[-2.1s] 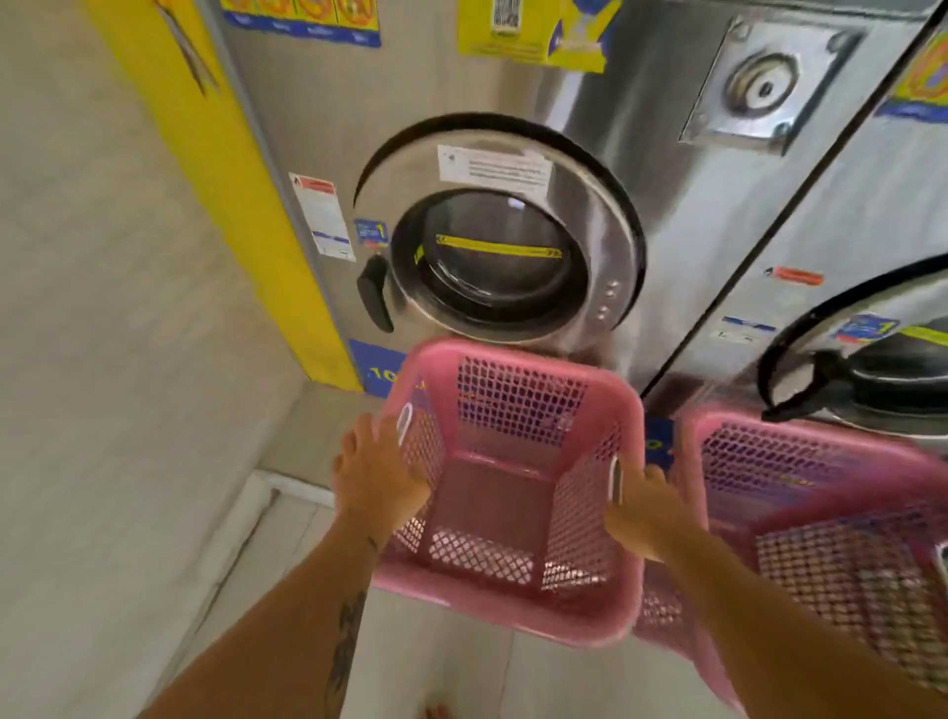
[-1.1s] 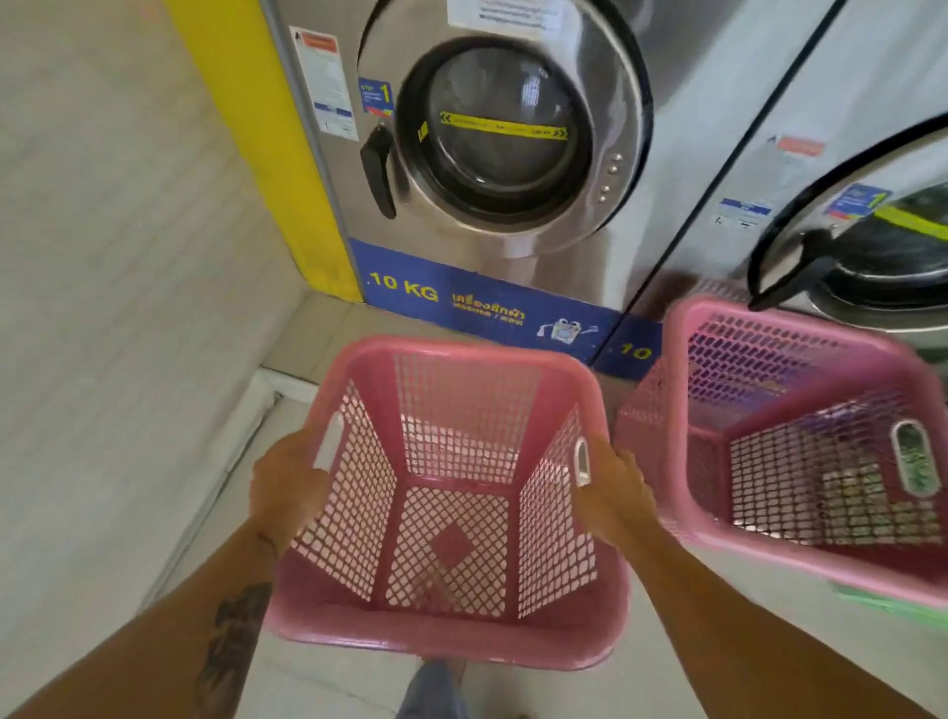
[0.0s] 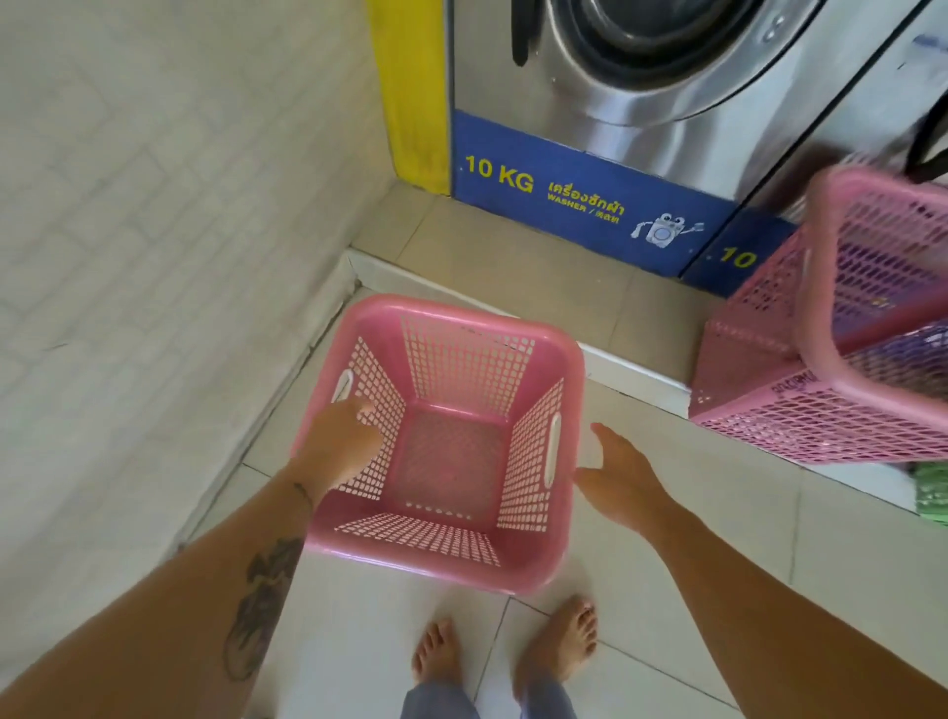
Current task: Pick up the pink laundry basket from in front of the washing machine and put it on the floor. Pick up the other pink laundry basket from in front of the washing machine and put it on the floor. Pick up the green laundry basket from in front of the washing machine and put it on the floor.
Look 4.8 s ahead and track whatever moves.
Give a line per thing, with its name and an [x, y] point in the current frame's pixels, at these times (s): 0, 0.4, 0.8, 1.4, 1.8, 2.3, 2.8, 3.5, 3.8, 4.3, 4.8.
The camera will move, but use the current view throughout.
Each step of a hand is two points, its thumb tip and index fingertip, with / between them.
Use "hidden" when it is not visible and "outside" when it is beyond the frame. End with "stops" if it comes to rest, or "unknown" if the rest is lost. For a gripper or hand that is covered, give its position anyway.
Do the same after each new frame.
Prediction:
pink laundry basket: [837, 326] [837, 326] [837, 326] [837, 326] [897, 352] [898, 368] [882, 501] [753, 544] [774, 548] stops
left hand: [363, 436]/[377, 406] [570, 343]/[594, 339] outside outside [889, 271]/[865, 211] [861, 284]/[866, 221] [832, 419]/[826, 383] [686, 509]/[669, 442] [813, 497]/[798, 460] outside outside
right hand: [566, 472]/[578, 428] [879, 445]/[869, 401] outside outside outside outside outside [947, 595]/[935, 560] outside outside outside

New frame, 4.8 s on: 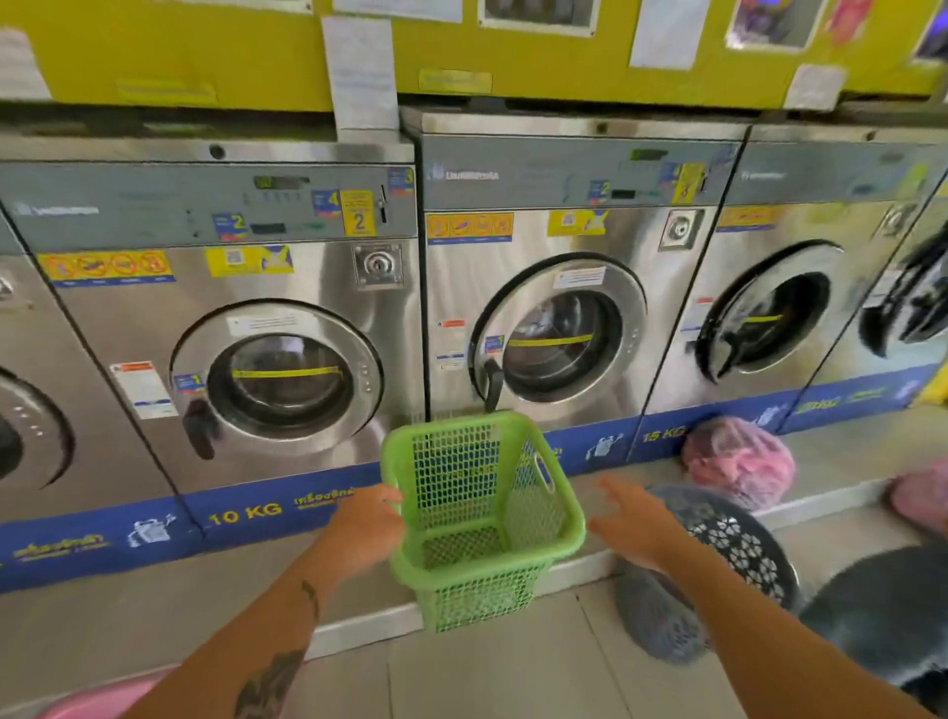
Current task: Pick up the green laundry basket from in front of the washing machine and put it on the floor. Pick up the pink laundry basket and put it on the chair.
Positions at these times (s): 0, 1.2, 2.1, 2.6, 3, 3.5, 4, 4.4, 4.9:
green laundry basket: [477, 511] [477, 511] [490, 669] [480, 701] [471, 705] stops
left hand: [388, 513]/[409, 503] [400, 517]/[390, 476] [394, 676]/[369, 643] [400, 713]/[373, 696] [378, 716]/[381, 693] outside outside unknown
right hand: [593, 524]/[595, 487] [555, 495]/[548, 455] [579, 620]/[572, 586] [560, 686]/[571, 643] [549, 699]/[551, 650] outside/[515, 675] outside outside outside

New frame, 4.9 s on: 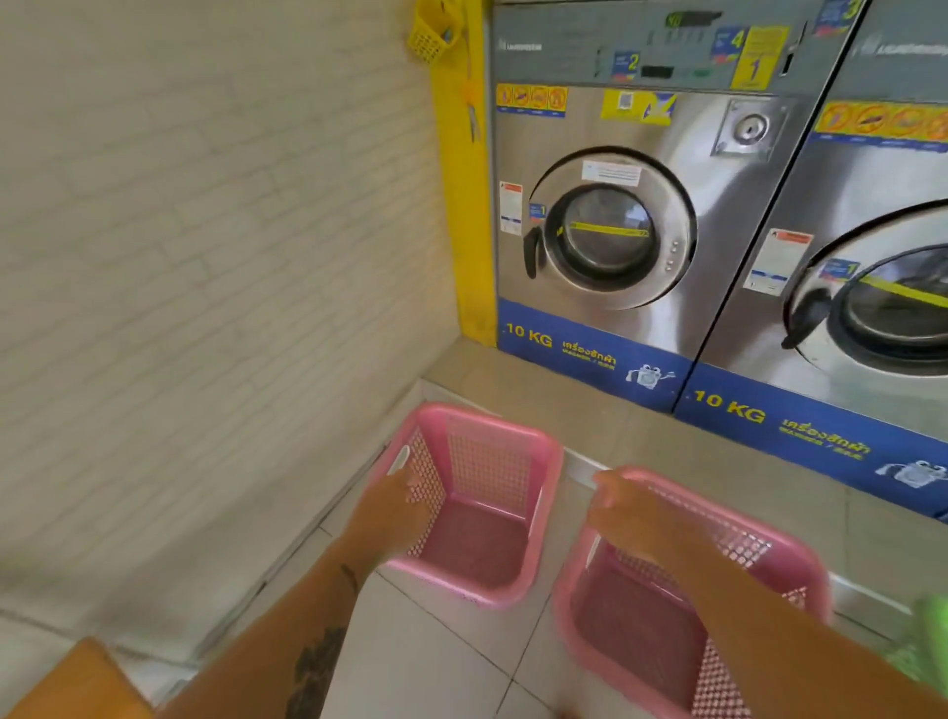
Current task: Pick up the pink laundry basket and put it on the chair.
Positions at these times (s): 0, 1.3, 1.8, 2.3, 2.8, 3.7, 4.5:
pink laundry basket: [471, 504] [456, 525] [402, 525] outside outside hidden outside
left hand: [419, 490]/[424, 478] [368, 468]/[373, 426] [247, 531]/[247, 479] outside unknown
right hand: [598, 511]/[595, 486] [519, 467]/[518, 422] [475, 438]/[463, 395] [320, 630]/[200, 573] unknown

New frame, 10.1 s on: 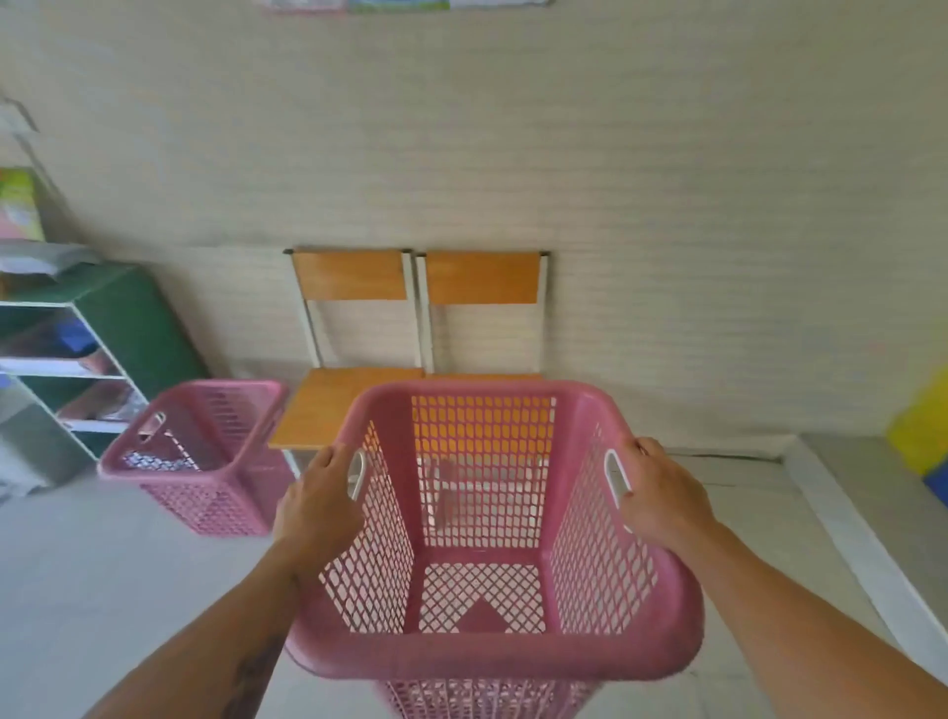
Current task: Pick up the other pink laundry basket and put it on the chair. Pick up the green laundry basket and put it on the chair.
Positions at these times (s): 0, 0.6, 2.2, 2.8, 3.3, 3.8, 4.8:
pink laundry basket: [486, 541] [104, 451] [177, 421] [189, 414] stops
left hand: [356, 491]/[362, 425] outside [112, 410]/[129, 402] [144, 354]/[163, 352] [265, 325]/[281, 331] [476, 381]/[476, 380] outside
right hand: [618, 478]/[619, 444] [224, 372]/[217, 335] [221, 414]/[244, 398] [208, 361]/[239, 350] [296, 353]/[336, 343] [496, 476]/[565, 477] unknown

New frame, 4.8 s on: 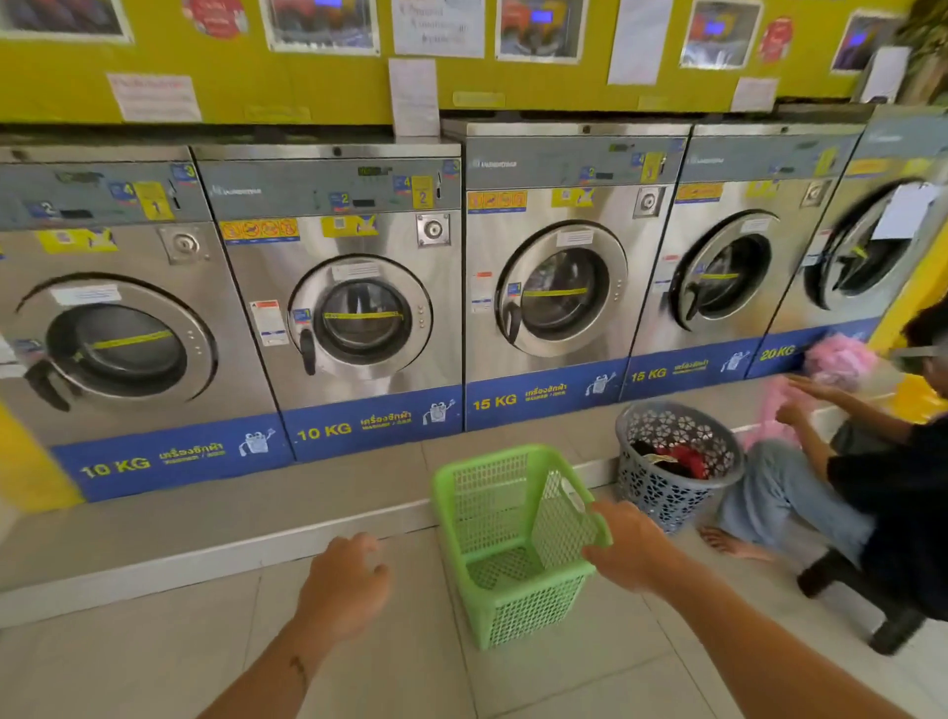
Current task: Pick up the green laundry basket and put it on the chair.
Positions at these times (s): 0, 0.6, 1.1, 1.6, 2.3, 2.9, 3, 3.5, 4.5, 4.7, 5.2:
green laundry basket: [515, 541] [515, 541] [515, 541] [518, 540] [470, 540] outside outside hidden hidden hidden hidden
left hand: [378, 565]/[379, 547] [460, 491]/[435, 460] [458, 533]/[440, 505] [457, 536]/[441, 500] [397, 566]/[355, 530] unknown
right hand: [586, 550]/[590, 507] [604, 471]/[602, 448] [590, 494]/[574, 473] [583, 494]/[566, 470] [535, 442]/[501, 422] outside outside unknown

